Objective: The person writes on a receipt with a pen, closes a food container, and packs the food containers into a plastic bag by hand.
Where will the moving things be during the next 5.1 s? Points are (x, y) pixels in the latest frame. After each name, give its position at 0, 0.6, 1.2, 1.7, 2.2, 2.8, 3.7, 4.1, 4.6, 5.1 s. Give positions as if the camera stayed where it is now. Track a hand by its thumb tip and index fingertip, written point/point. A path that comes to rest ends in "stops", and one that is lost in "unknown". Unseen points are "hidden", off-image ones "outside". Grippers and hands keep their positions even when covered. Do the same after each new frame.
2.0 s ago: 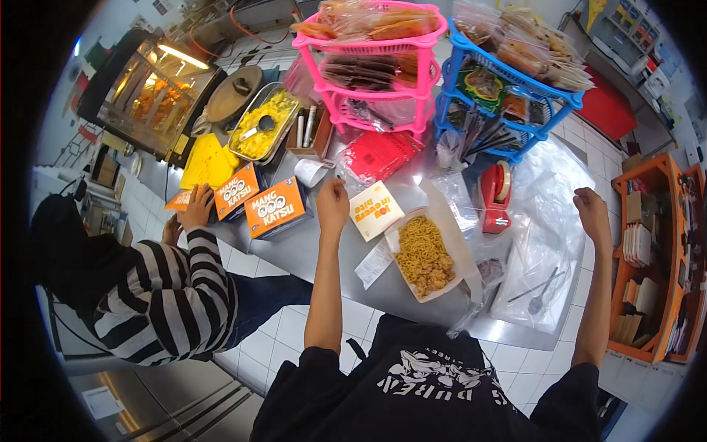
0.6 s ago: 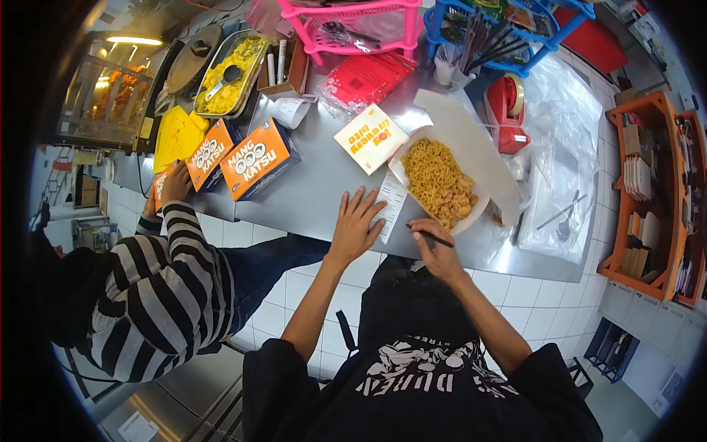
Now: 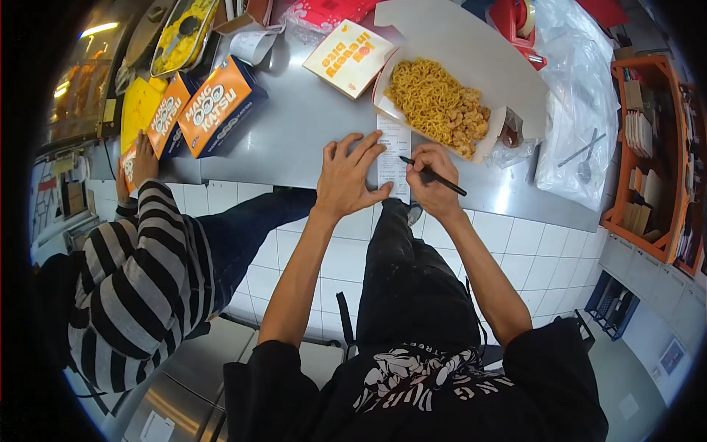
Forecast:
black pen: (433, 176) (437, 180) (595, 90) (572, 153) (511, 253) (466, 190) (458, 187) (454, 186) (450, 181) (448, 179)
clear plastic bag with cutlery: (577, 149) (577, 149) (571, 119) outside (454, 1) stops
left hand: (388, 185)/(381, 152) (391, 184)/(384, 149) (389, 185)/(380, 150) (391, 184)/(382, 147) (501, 114)/(489, 96) (427, 195)/(408, 161) (419, 198)/(405, 155) (415, 207)/(400, 158) (408, 189)/(396, 156) (409, 190)/(395, 153)
right hand: (411, 167)/(421, 167) (413, 169)/(425, 173) (575, 83)/(597, 84) outside (502, 214)/(490, 188) (448, 189)/(457, 188) (439, 184)/(448, 184) (428, 179)/(441, 182) (424, 172)/(438, 177) (422, 171)/(436, 176)

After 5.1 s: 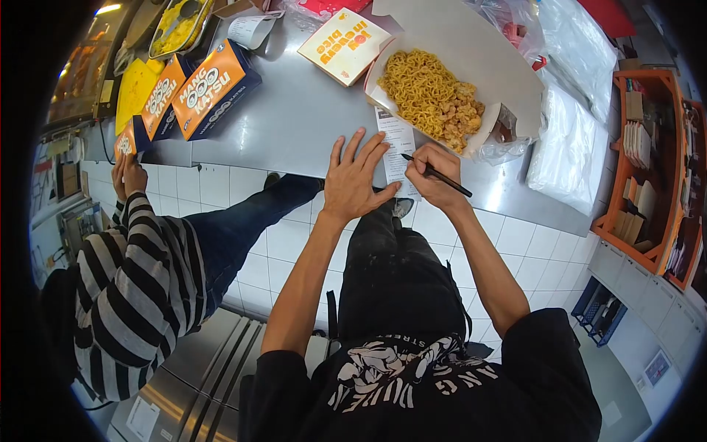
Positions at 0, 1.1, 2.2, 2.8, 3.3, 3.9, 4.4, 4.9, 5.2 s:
black pen: (437, 175) (445, 202) (444, 175) (526, 208) (560, 103) stops
white paper receipt: (398, 151) (398, 151) (398, 151) (398, 151) (404, 170) (365, 129) (332, 75) (332, 58) (332, 58)
large noodle takeaway box: (432, 98) (432, 98) (432, 98) (432, 98) (432, 98) (457, 118) (469, 161) (451, 147) (445, 140)
left hand: (397, 183)/(385, 145) (393, 189)/(396, 150) (404, 175)/(408, 138) (404, 181)/(400, 140) (402, 170)/(396, 146) (357, 147)/(357, 130) (317, 88)/(315, 73) (373, 97)/(359, 86) (383, 67)/(376, 69)
right hand: (412, 165)/(426, 171) (418, 193)/(432, 197) (426, 172)/(436, 172) (509, 191)/(511, 207) (584, 123)/(581, 119) (494, 181)/(496, 168) (560, 189)/(557, 163) (507, 94)/(505, 92) (513, 68)/(503, 62)

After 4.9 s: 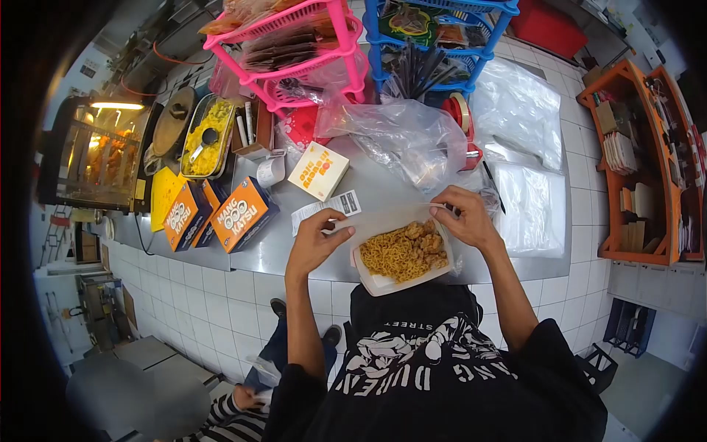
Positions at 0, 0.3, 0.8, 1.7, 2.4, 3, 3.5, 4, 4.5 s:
left hand: (353, 230)/(344, 223) (355, 210)/(353, 209) (345, 192)/(356, 204) (334, 240)/(350, 236) (355, 262)/(354, 238) (349, 282)/(357, 245) (343, 278)/(352, 251) (371, 266)/(353, 252) (371, 264)/(355, 251)
right hand: (436, 208)/(436, 205) (438, 186)/(433, 181) (421, 174)/(416, 181) (449, 210)/(430, 213) (448, 244)/(446, 224) (476, 231)/(470, 219) (439, 250)/(450, 230) (436, 260)/(449, 241) (437, 259)/(447, 247)

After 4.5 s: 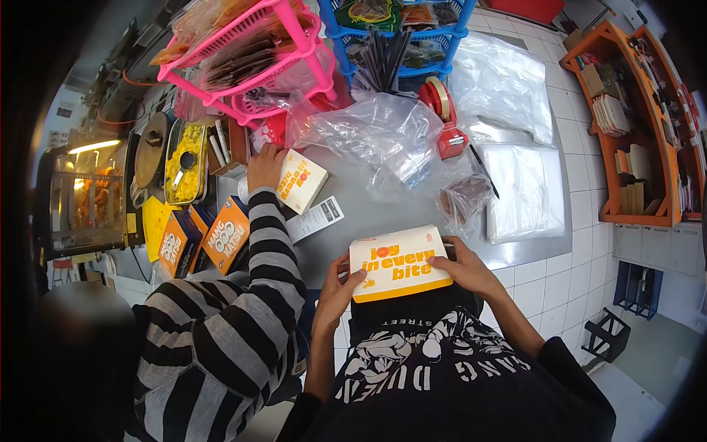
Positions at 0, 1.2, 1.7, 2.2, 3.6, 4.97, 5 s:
large noodle takeaway box: (399, 264) (397, 264) (395, 264) (394, 263) (387, 247) stops
left hand: (363, 271)/(348, 257) (356, 263)/(352, 261) (352, 265)/(348, 257) (347, 261)/(345, 258) (377, 286)/(363, 261) (365, 282)/(364, 266) (365, 282)/(364, 266)
right hand: (431, 259)/(441, 241) (431, 250)/(439, 239) (432, 251)/(445, 244) (429, 240)/(445, 241) (425, 268)/(418, 247) stops

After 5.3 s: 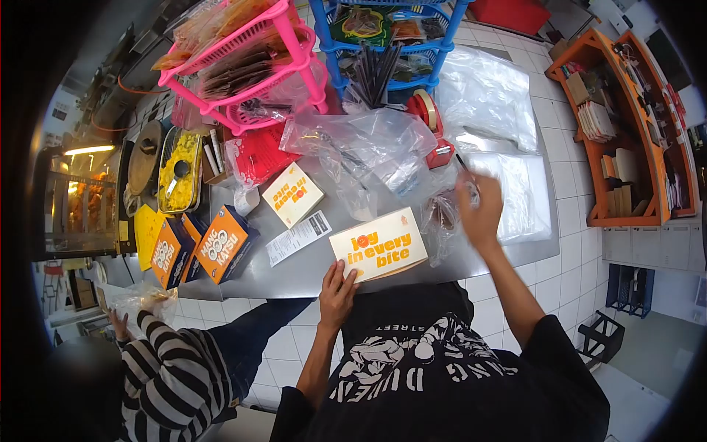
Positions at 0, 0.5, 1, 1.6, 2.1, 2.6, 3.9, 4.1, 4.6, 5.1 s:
large noodle takeaway box: (379, 245) (379, 241) (379, 239) (374, 248) (374, 248) (375, 243) (402, 280) (435, 281) (389, 223) (401, 224)
clear plastic bag with cutlery: (361, 149) (361, 149) (361, 149) (361, 149) (361, 149) (361, 149) (361, 149) (363, 154) (343, 205) (354, 210)
strip of clear tape: hidden (438, 147) (446, 153) (398, 264) (395, 283) (384, 266) hidden hidden hidden hidden
left hand: (356, 285)/(355, 271) (373, 284)/(375, 268) (373, 278)/(374, 266) (399, 286)/(396, 267) (397, 290)/(395, 287) (387, 267)/(388, 268) (353, 210)/(332, 217) (364, 200)/(338, 195) (354, 283)/(345, 269) (377, 302)/(366, 290)
right hand: (457, 186)/(464, 177) (441, 133)/(442, 142) (444, 157)/(450, 162) (408, 259)/(401, 256) (399, 283)/(398, 276) (393, 268)/(389, 263) (425, 309)/(378, 275) (465, 312)/(425, 253) (397, 231)/(394, 203) (435, 201)/(395, 214)

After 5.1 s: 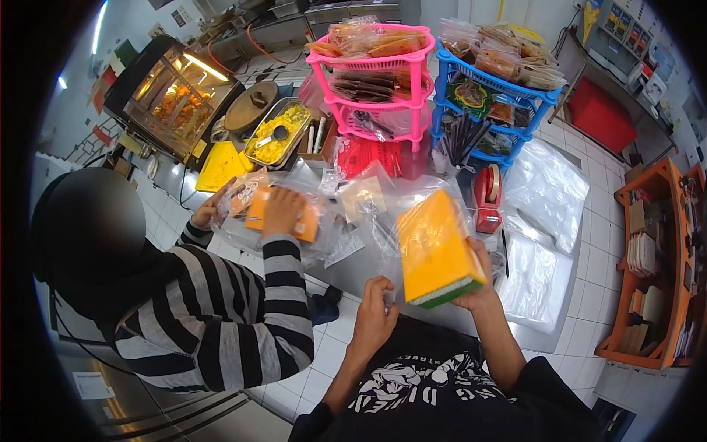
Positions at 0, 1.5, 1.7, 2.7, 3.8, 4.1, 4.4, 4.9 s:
large noodle takeaway box: (439, 249) (422, 247) (419, 243) (410, 255) (400, 250) stops
small square takeaway box: (360, 202) (360, 202) (360, 202) (360, 202) (363, 199) (367, 199) (385, 175) (414, 261)
clear plastic bag with cutlery: (409, 227) (435, 268) (443, 266) (418, 278) (408, 275) stops
left hand: (390, 302)/(389, 286) (409, 276)/(419, 260) (404, 289)/(425, 287) (374, 282)/(377, 273) (388, 296)/(389, 284) (392, 296)/(396, 295) (372, 294)/(390, 282) (360, 261)/(362, 239)
right hand: (470, 240)/(438, 239) (413, 260)/(422, 241) (408, 253)/(452, 231) (398, 265)/(419, 235) (368, 198)/(381, 188) (362, 212)/(389, 187) (382, 182)/(416, 163) (426, 259)/(420, 258)

